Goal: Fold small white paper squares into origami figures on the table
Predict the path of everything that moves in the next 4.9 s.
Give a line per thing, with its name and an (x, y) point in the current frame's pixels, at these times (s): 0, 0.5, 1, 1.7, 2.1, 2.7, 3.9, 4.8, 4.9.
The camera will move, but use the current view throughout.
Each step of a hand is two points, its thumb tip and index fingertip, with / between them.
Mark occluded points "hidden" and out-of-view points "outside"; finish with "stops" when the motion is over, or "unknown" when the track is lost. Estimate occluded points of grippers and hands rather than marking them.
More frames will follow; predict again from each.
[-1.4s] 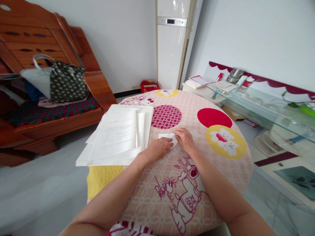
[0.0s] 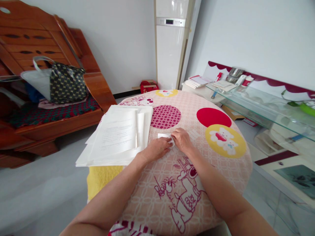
right hand: (172, 136)/(171, 140) (174, 139)/(172, 143) (173, 141)/(171, 144) (174, 142)/(170, 145) (175, 139)/(171, 140) (183, 137)/(180, 137) (174, 137)/(173, 139) (178, 136)/(178, 128) (178, 136)/(177, 132)

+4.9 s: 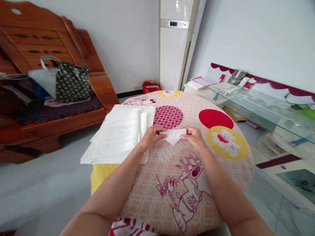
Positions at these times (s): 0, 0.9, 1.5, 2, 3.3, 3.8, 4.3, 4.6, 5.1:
left hand: (165, 136)/(167, 134) (166, 144)/(172, 145) (165, 139)/(166, 141) (164, 138)/(164, 140) (163, 137)/(166, 138) (168, 143)/(174, 143) stops
right hand: (180, 136)/(180, 132) (183, 145)/(177, 146) (179, 141)/(178, 144) (179, 139)/(178, 141) (179, 140)/(178, 141) (182, 140)/(180, 140) (177, 140)/(175, 140) (180, 142)/(177, 142) (182, 137)/(180, 137)

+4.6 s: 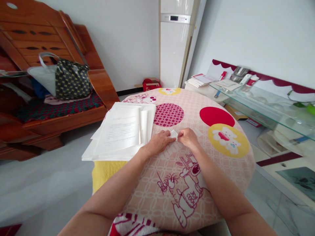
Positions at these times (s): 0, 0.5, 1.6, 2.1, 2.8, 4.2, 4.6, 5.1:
left hand: (168, 141)/(175, 140) (170, 141)/(176, 140) (163, 138)/(169, 135) (159, 135)/(168, 133) (167, 139)/(171, 134) (170, 140)/(172, 135) (169, 139)/(172, 135) (172, 133)/(170, 124)

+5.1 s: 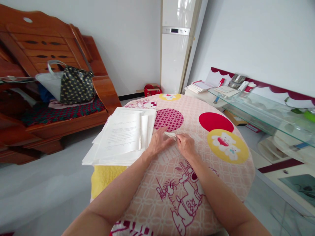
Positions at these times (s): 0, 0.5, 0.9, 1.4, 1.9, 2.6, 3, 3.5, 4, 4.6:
left hand: (172, 138)/(170, 129) (173, 138)/(173, 134) (168, 137)/(171, 133) (172, 140)/(176, 140) (168, 137)/(172, 130) (163, 132)/(165, 129) (166, 133)/(169, 130) (167, 134)/(166, 129) (166, 131)/(165, 129) (168, 130)/(167, 133)
right hand: (179, 139)/(175, 141) (174, 139)/(169, 139) (176, 138)/(171, 137) (177, 137)/(174, 138) (178, 138)/(172, 133) (172, 142)/(169, 137) (178, 135)/(177, 135) (177, 136)/(176, 138) (173, 138)/(173, 142) (175, 138)/(176, 143)

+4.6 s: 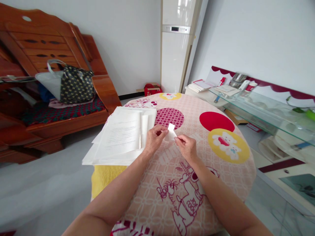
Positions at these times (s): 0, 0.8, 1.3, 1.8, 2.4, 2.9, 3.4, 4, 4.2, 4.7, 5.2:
small folded white paper: (171, 132) (173, 141) (175, 141) (176, 140) (176, 142) (176, 145) (176, 143) (176, 144) (177, 144) (180, 140) (172, 135)
left hand: (168, 130)/(168, 132) (174, 138)/(174, 139) (176, 140)/(175, 137) (175, 140)/(175, 140) (173, 141)/(173, 142) (175, 141)/(173, 142) (174, 138)/(172, 143) (175, 138)/(173, 142) (175, 139)/(173, 142) (175, 141)/(175, 141) (164, 131)/(162, 132)
right hand: (176, 138)/(176, 142) (177, 141)/(177, 140) (179, 138)/(178, 139) (176, 139)/(177, 142) (176, 139)/(178, 143) (177, 139)/(178, 142) (178, 139)/(179, 142) (179, 137)/(179, 141) (179, 137)/(179, 142) (188, 132)/(188, 137) (185, 135)/(184, 132)

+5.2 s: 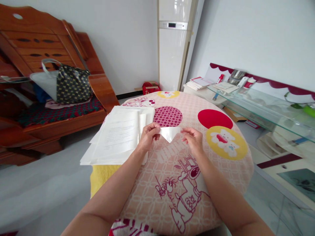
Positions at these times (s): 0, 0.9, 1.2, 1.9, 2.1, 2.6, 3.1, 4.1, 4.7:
small folded white paper: (170, 133) (172, 138) (173, 140) (174, 141) (174, 141) (175, 142) (174, 141) (172, 141) (172, 143)
left hand: (161, 129)/(160, 131) (174, 140)/(172, 134) (175, 139)/(174, 134) (173, 139)/(170, 142) (173, 139)/(170, 142) (171, 137)/(172, 137) (173, 136)/(173, 138) (173, 135)/(168, 141) (173, 137)/(169, 142)
right hand: (183, 133)/(182, 130) (176, 136)/(174, 136) (176, 135)/(174, 138) (174, 136)/(174, 139) (175, 136)/(175, 139) (175, 137)/(177, 141) (176, 135)/(176, 139) (175, 137)/(176, 140) (171, 147)/(169, 148)

